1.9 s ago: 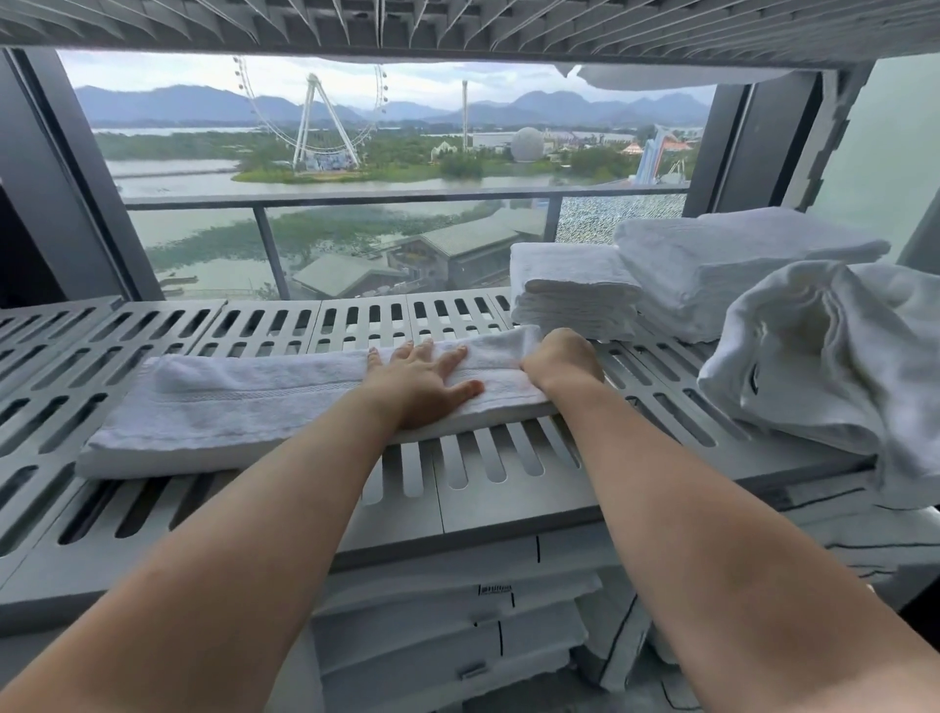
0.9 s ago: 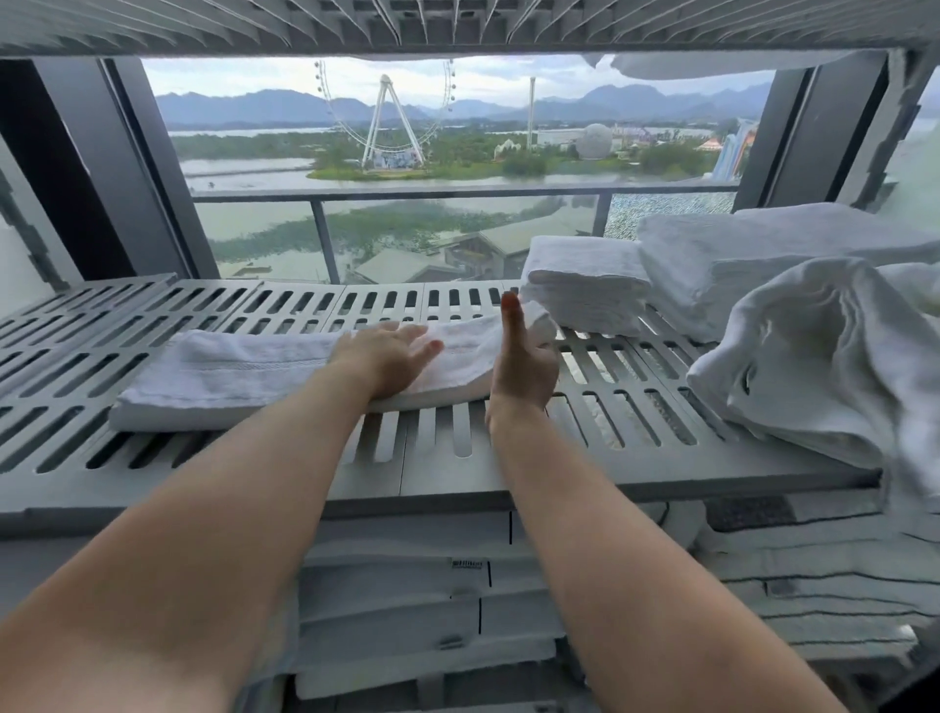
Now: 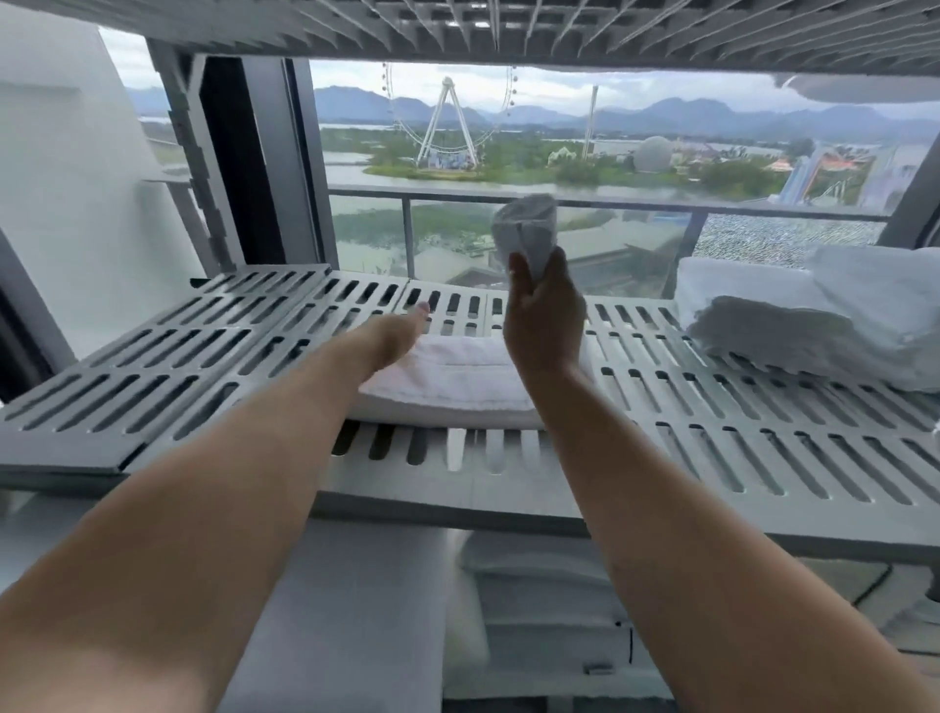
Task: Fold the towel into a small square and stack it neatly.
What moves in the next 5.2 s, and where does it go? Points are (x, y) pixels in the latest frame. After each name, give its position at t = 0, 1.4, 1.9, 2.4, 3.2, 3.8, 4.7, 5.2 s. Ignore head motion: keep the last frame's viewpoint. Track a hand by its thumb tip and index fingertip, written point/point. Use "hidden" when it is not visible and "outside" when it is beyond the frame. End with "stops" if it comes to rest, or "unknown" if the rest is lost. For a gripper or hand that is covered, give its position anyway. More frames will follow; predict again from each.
white hand towel: (492, 370) (465, 364) (461, 364) (476, 394) (529, 402) (529, 406) (562, 397) (665, 318)
left hand: (425, 308)/(412, 331) (403, 327)/(410, 317) (412, 325)/(432, 300) (439, 355)/(445, 352) (503, 331)/(506, 318) (530, 368)/(516, 335) (558, 397)/(539, 339) (651, 306)/(624, 268)
right hand: (523, 253)/(535, 263) (374, 355)/(380, 350) (415, 349)/(408, 369) (519, 359)/(506, 389) (580, 386)/(576, 366) (563, 387)/(583, 375) (608, 382)/(626, 382) (719, 307)/(742, 306)

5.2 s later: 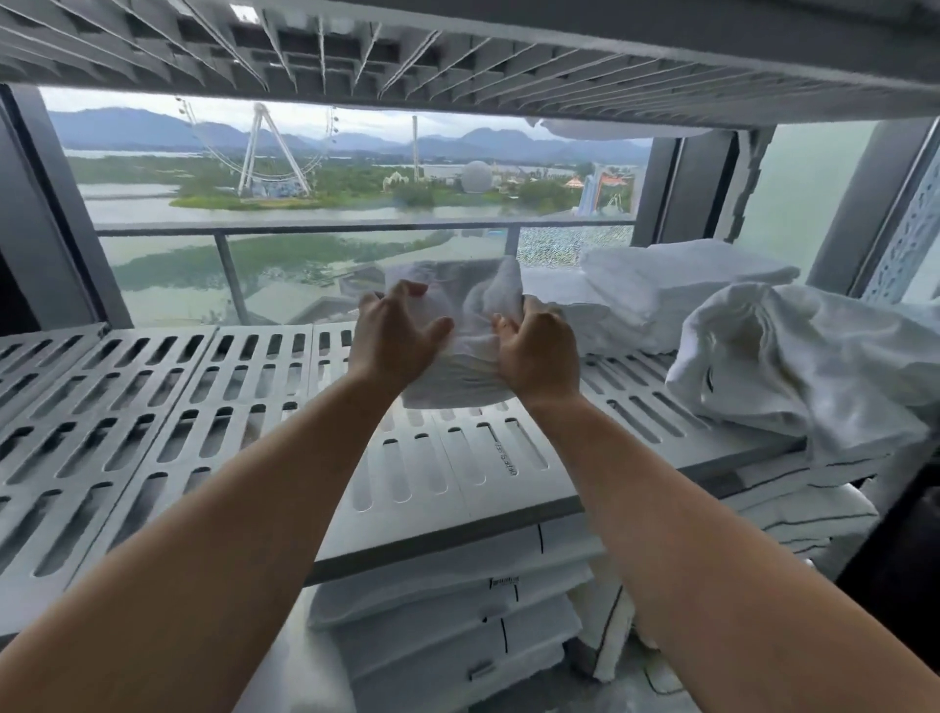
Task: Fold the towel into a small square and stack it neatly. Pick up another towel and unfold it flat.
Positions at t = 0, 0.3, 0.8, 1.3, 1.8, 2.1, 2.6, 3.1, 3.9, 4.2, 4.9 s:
white hand towel: (463, 331) (521, 295) (567, 241) (557, 262) (549, 266) stops
white hand towel: (771, 365) (771, 365) (771, 365) (771, 365) (771, 365) (771, 365) (771, 365) (771, 365) (685, 358) (646, 352) (372, 399)
left hand: (448, 323)/(421, 291) (508, 285)/(483, 259) (559, 229)/(540, 203) (547, 259)/(524, 245) (540, 265)/(514, 272) (542, 267)/(516, 268) (535, 260)/(522, 275) (600, 276)/(574, 289) (689, 337)/(674, 310) (642, 312)/(628, 286) (277, 321)/(258, 336)
right hand: (501, 315)/(520, 311) (560, 284)/(575, 278) (603, 231)/(612, 227) (595, 270)/(593, 265) (589, 274)/(584, 261) (590, 275)/(587, 265) (593, 278)/(594, 268) (662, 275)/(651, 270) (814, 340)/(801, 332) (762, 317)/(748, 310) (465, 317)/(451, 304)

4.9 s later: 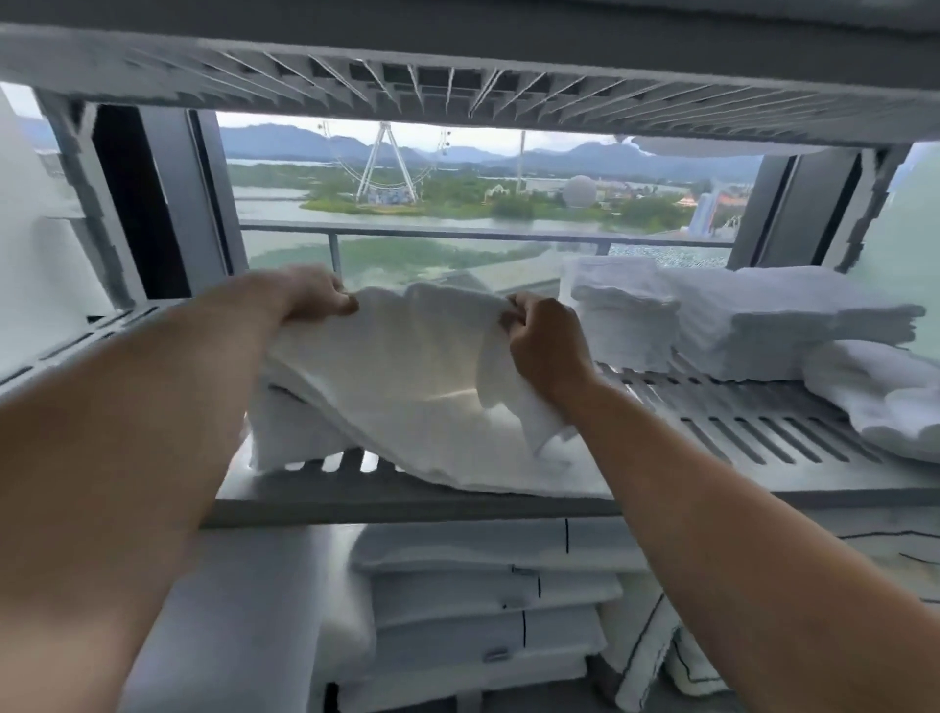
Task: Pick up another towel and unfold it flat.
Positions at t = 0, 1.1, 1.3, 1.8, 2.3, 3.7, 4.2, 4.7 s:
white hand towel: (426, 382) (394, 411) (384, 403) (371, 396) (388, 391) (398, 406) (390, 403) (390, 411)
left hand: (354, 303)/(339, 315) (405, 363)/(385, 341) (393, 359)/(374, 338) (338, 349)/(337, 343) (323, 325)/(334, 325) (372, 333)/(362, 325) (364, 358)/(365, 345) (368, 401)/(360, 378)
right hand: (512, 315)/(503, 303) (413, 317)/(416, 320) (422, 371)/(432, 351) (458, 328)/(461, 323) (440, 318)/(438, 306) (413, 343)/(431, 323) (403, 370)/(426, 353) (413, 397)/(429, 394)

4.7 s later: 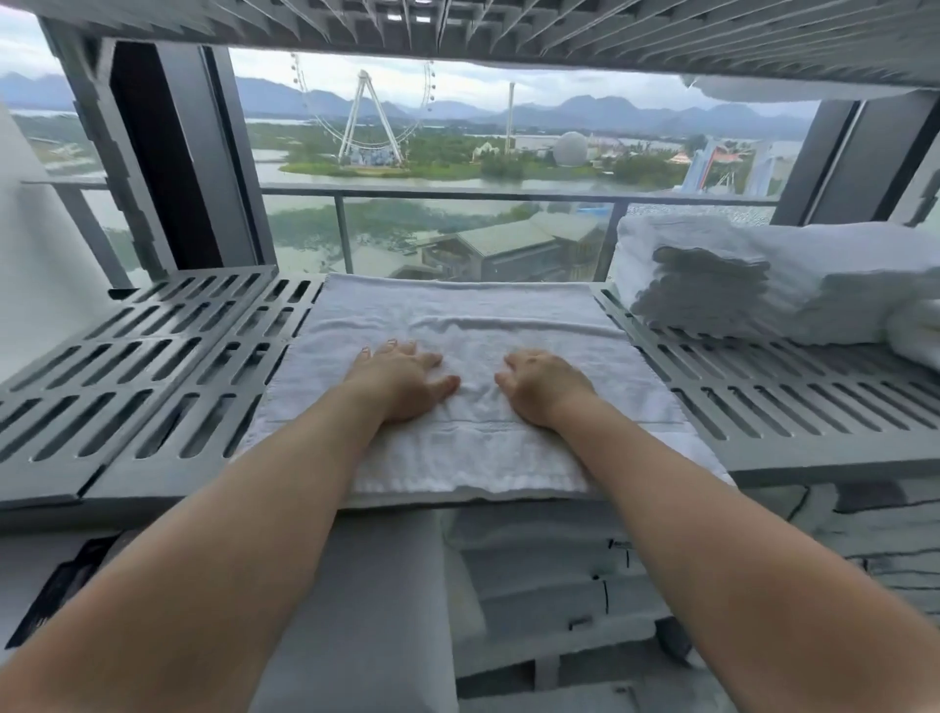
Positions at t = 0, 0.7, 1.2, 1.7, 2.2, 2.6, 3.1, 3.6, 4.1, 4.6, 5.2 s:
white hand towel: (473, 385) (485, 423) (469, 423) (479, 416) (483, 417) (479, 413) (476, 415) (470, 411) (472, 411) (471, 415) (485, 427)
left hand: (457, 376)/(436, 351) (470, 386)/(438, 360) (454, 349)/(440, 322) (482, 335)/(445, 311) (469, 325)/(429, 304) (454, 317)/(436, 299) (458, 310)/(442, 301) (441, 301)/(424, 283) (420, 285)/(414, 291) (408, 271)/(405, 276) (409, 334)/(414, 343)
right hand: (502, 370)/(511, 366) (509, 398)/(522, 383) (504, 344)/(510, 348) (497, 331)/(505, 328) (523, 319)/(536, 305) (492, 318)/(498, 301) (490, 306)/(492, 297) (520, 298)/(498, 283) (518, 290)/(511, 294) (524, 279)/(525, 284) (553, 338)/(548, 344)

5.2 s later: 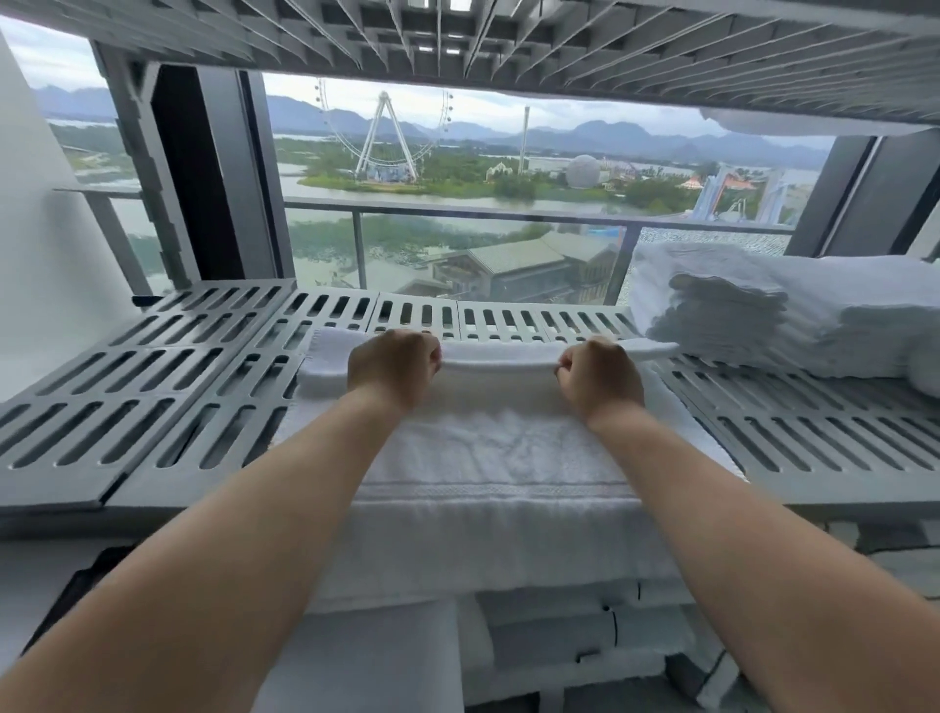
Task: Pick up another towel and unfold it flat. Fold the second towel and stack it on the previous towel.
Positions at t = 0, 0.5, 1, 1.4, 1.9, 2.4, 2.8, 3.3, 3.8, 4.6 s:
white hand towel: (499, 448) (500, 460) (502, 462) (499, 461) (480, 457) (487, 464) (485, 464) (491, 462) (491, 469) (500, 467)
left hand: (427, 353)/(432, 361) (422, 376)/(432, 374) (428, 389)/(437, 401) (419, 405)/(448, 400) (368, 400)/(396, 399) (364, 410)/(386, 422) (364, 415)/(384, 419) (384, 397)/(403, 404) (523, 401)/(533, 402) (491, 410)/(520, 393)
right hand: (570, 362)/(565, 368) (578, 387)/(573, 389) (575, 393)/(579, 400) (575, 395)/(567, 399) (554, 403)/(546, 401) (554, 403)/(551, 400) (554, 406)/(553, 404) (552, 407)/(548, 417) (640, 410)/(620, 393) (651, 411)/(641, 406)

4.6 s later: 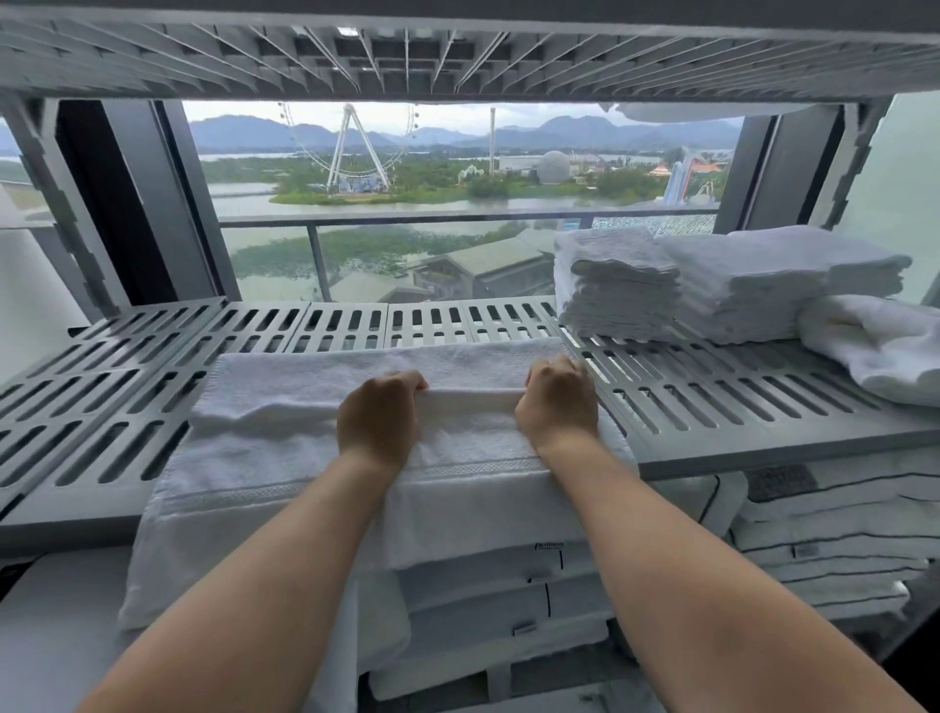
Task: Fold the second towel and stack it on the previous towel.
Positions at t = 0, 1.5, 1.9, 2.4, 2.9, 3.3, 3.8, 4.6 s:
white hand towel: (404, 456) (410, 453) (395, 463) (384, 474) (367, 466) (367, 441) (402, 374) (404, 392)
left hand: (391, 403)/(420, 384) (351, 428)/(348, 438) (397, 587)/(389, 467) (357, 559)/(374, 496) (269, 536)/(307, 527) (276, 461)/(309, 439) (307, 333)/(331, 327) (360, 353)/(352, 357)
right hand: (543, 389)/(537, 386) (502, 388)/(501, 381) (434, 476)/(444, 469) (428, 571)/(433, 516) (495, 515)/(472, 492) (511, 470)/(489, 436) (474, 326)/(471, 322) (449, 334)/(461, 342)

